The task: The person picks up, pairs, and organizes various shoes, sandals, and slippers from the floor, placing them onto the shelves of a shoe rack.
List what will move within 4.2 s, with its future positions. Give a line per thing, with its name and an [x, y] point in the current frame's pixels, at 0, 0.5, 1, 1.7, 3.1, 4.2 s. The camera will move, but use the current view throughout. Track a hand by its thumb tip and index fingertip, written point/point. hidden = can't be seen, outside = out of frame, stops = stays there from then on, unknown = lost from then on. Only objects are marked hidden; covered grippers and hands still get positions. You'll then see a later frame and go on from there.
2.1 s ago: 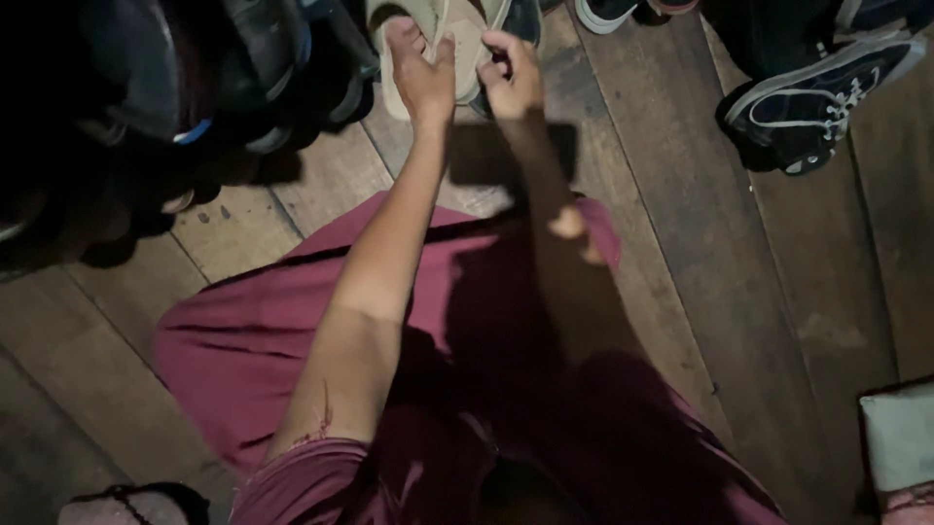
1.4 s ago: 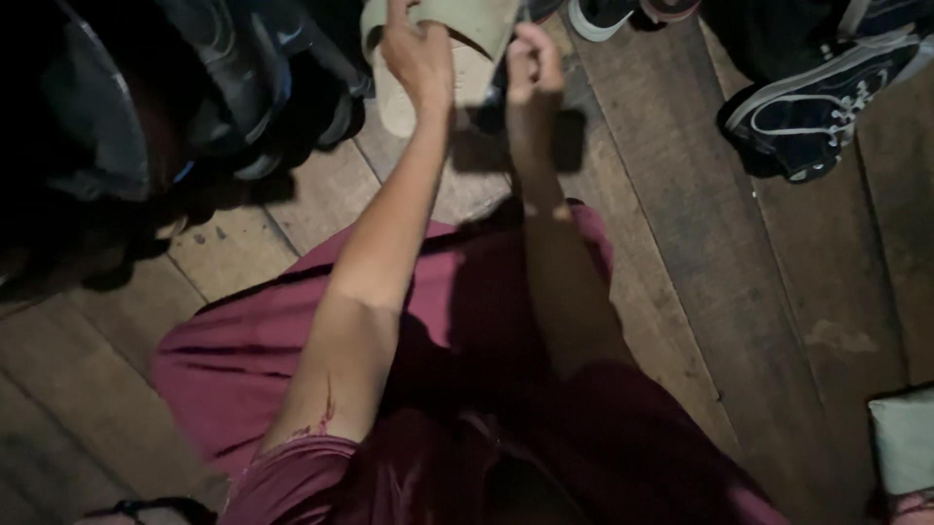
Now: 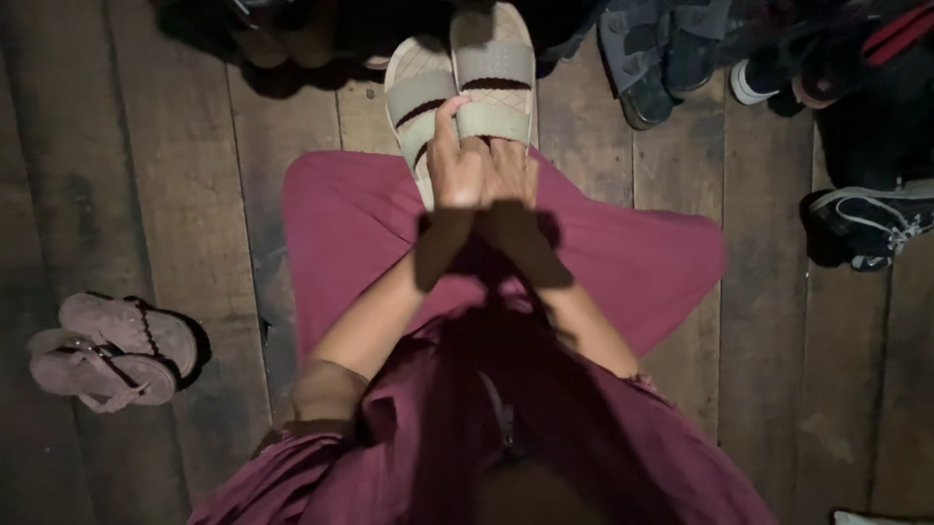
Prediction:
beige two-strap slide sandal: [420, 117] [405, 125] [395, 88] [374, 27] [379, 48] hidden
beige two-strap slide sandal: [493, 93] [472, 90] [458, 48] outside hidden hidden
dark gray strapped sandal: [696, 35] [696, 35] [696, 35] [696, 35] [696, 35] [741, 71]
left hand: [464, 143]/[461, 98] [469, 138]/[446, 91] [390, 136]/[385, 112] [391, 100]/[360, 55] [358, 63]/[341, 57] [629, 168]/[635, 154]
right hand: [464, 176]/[473, 142] [457, 160]/[464, 145] [435, 82]/[446, 80] [408, 9]/[423, 17] [405, 23]/[406, 5] [731, 93]/[756, 87]

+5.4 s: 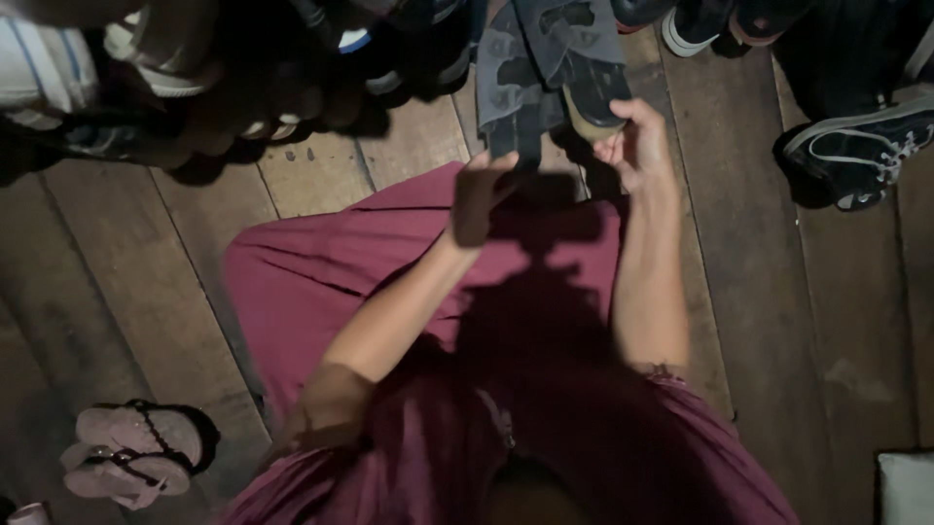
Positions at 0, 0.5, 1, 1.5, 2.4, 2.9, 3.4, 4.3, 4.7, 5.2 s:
dark gray strapped sandal: [509, 85] [494, 107] [514, 112] [514, 112] [514, 112] [514, 112] [514, 112] [512, 124] [520, 126] [476, 156]
dark gray strapped sandal: [578, 51] [541, 86] [546, 80] [563, 89] [563, 89] [563, 89] [563, 89] [565, 109] [568, 104] [543, 127]
dark gray clog: hidden hidden hidden [415, 78] [419, 124] [638, 114] [662, 95] [625, 76] stops
dark gray clog: hidden hidden hidden [463, 70] [506, 109] [737, 105] [745, 101] [703, 57] stops
left hand: [509, 155]/[515, 146] [502, 158]/[501, 155] [452, 143]/[445, 146] [387, 72]/[385, 72] [436, 215]/[414, 196] [628, 197]/[605, 182] [675, 157]/[631, 149] [502, 183]/[493, 178] [522, 176]/[523, 177] [456, 205]/[461, 201]
right hand: [618, 102]/[605, 111] [545, 141]/[543, 147] [553, 123]/[582, 93] [457, 50]/[474, 48] [549, 159]/[528, 145] [728, 184]/[754, 155] [751, 165]/[791, 148] [563, 174]/[583, 145] [570, 152]/[575, 154] [596, 167]/[593, 169]

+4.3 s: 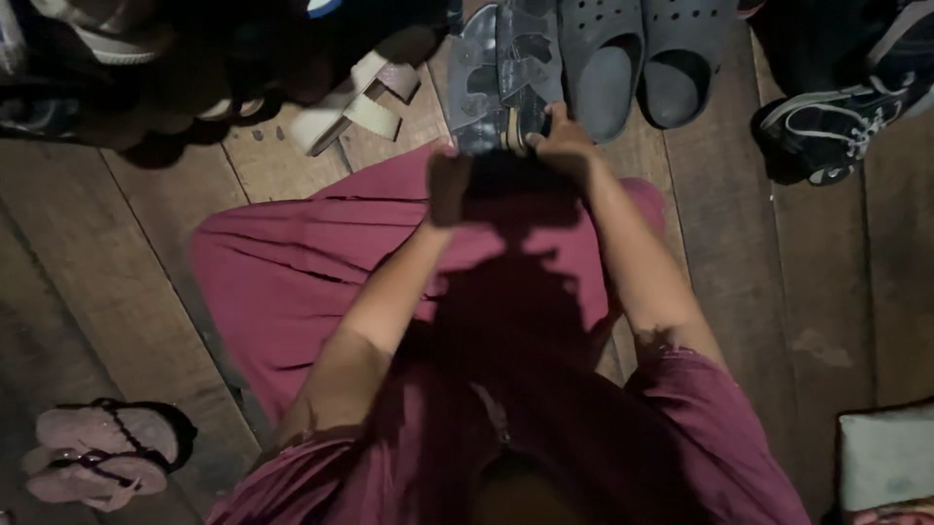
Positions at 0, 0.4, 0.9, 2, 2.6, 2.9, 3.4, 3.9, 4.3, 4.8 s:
beige two-strap slide sandal: [358, 99] [358, 99] [358, 99] [358, 99] [358, 99] [153, 6] outside outside outside hidden
dark gray strapped sandal: [477, 85] [484, 86] [432, 118] hidden hidden hidden hidden hidden hidden hidden
dark gray strapped sandal: [530, 66] [531, 60] [497, 83] hidden hidden hidden hidden hidden hidden hidden
left hand: [467, 149]/[457, 143] [485, 141]/[488, 142] [409, 172]/[416, 167] [332, 31]/[345, 12] [388, 14]/[385, 12] [349, 73]/[332, 53] [331, 162]/[299, 110] [295, 124]/[264, 90] [266, 83]/[274, 93] [260, 73]/[254, 72]
right hand: [530, 138]/[551, 106] [536, 113]/[542, 116] [557, 128]/[555, 131] outside [456, 0]/outside [410, 42]/[413, 33] [341, 90]/[349, 101] [323, 100]/[328, 60] [297, 86]/[301, 62] [298, 44]/[298, 25]

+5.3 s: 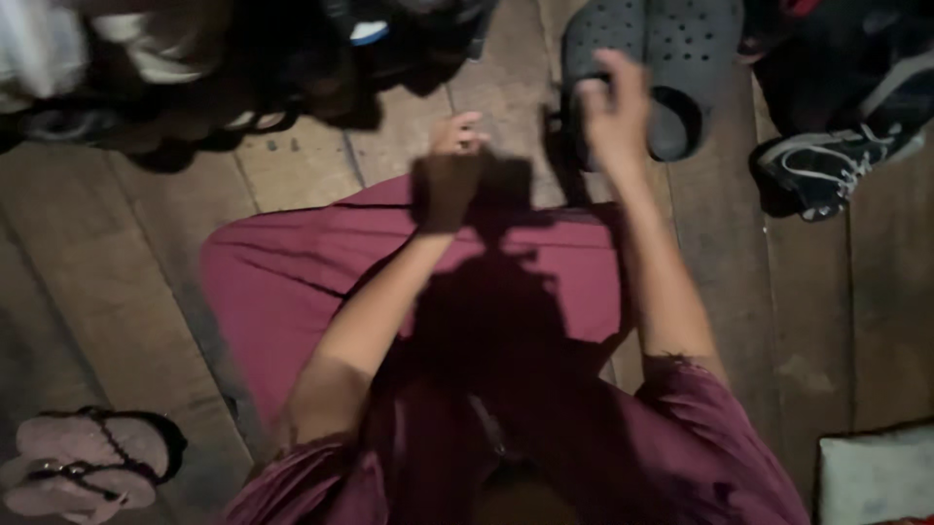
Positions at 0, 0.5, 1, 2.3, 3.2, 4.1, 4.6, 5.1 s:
dark gray clog: [598, 51] [618, 94] [601, 103] [386, 79] [389, 57] [390, 67] [396, 46] [363, 34]
dark gray clog: [692, 61] [704, 88] [708, 93] [476, 60] [460, 36] [472, 34] [479, 27] [455, 16]
left hand: [479, 136]/[475, 128] [596, 132]/[577, 102] [559, 130]/[552, 123] [343, 92]/[326, 74] [345, 57]/[334, 41] [362, 53]/[356, 25] outside [324, 84]/[305, 61]
right hand: [588, 88]/[601, 58] [698, 142]/[746, 108] [744, 120]/[746, 114] [507, 61]/[507, 23] outside [406, 34]/[410, 30] [409, 15]/outside [415, 50]/[416, 12]

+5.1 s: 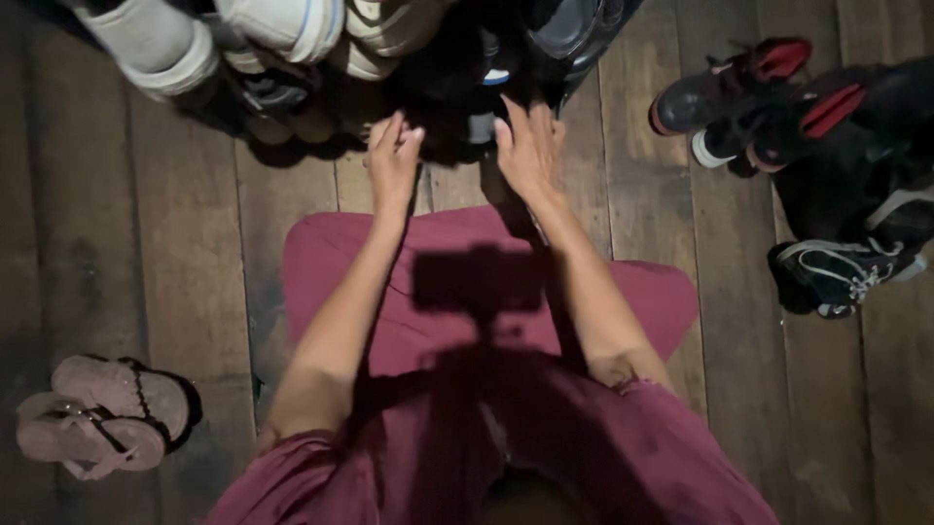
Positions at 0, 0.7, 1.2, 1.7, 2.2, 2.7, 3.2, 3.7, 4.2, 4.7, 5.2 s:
dark gray clog: [537, 105] [524, 89] stops
white sneaker with blue stripe: [150, 41] [150, 41] [150, 41] [150, 41] [90, 17] [81, 57] [72, 56] [48, 86] [37, 105] outside [12, 294]
gray sneaker with white laces: hidden hidden hidden hidden hidden hidden hidden hidden [167, 169] [98, 131] [97, 223]
left hand: [418, 135]/[409, 116] [263, 218]/[259, 192] [249, 138]/[240, 112] [171, 89]/[174, 80] [160, 71]/[148, 56] [106, 73]/[171, 64] [127, 83]/[175, 72] [88, 113]/[132, 87] [111, 82]/[107, 62] [133, 255]/[136, 203] [138, 322]/[105, 288]
right hand: [498, 124]/[506, 97] [434, 162]/[424, 139] [372, 130]/[358, 105] [167, 80]/[99, 14] [102, 53]/[37, 10] [118, 107]/[68, 70] [151, 121]/[102, 63] [155, 144]/[135, 70] [170, 111]/[162, 39] [226, 261]/[213, 208] [192, 318]/[163, 286]

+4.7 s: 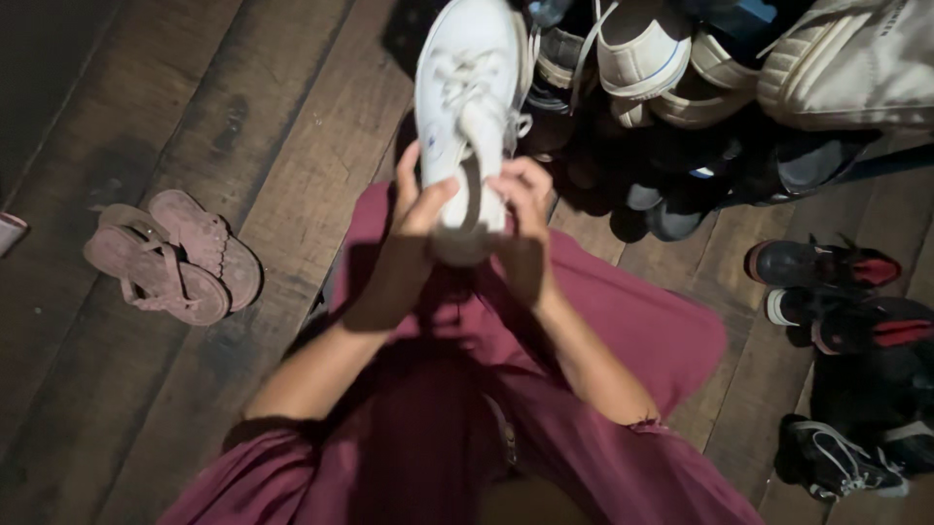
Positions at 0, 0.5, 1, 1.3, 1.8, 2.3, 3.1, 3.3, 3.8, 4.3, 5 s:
white sneaker with blue stripe: [467, 114] [319, 152] [255, 116] [248, 111] [165, 125] stops
gray sneaker with white laces: [518, 95] [367, 133] [221, 115] [221, 108] [198, 168] stops
small light blue clog: hidden hidden hidden hidden hidden hidden outside outside [332, 95] [317, 94] [317, 94]
left hand: [444, 184]/[428, 141] [328, 225]/[303, 179] [287, 169]/[247, 145] [284, 150]/[239, 139] [259, 74]/[245, 52] [271, 54]/[248, 21] [275, 76]/[263, 57] [275, 95]/[264, 77] [321, 146]/[310, 126] [351, 139]/[345, 117] [367, 161]/[369, 144]
right hand: [480, 226]/[493, 182] [366, 248]/[368, 209] [312, 183]/[317, 154] [311, 163]/[309, 135] [273, 109]/[264, 88] outside outside [249, 16]/[266, 26] [343, 113]/[344, 110] [440, 76]/[430, 50] [464, 32]/outside

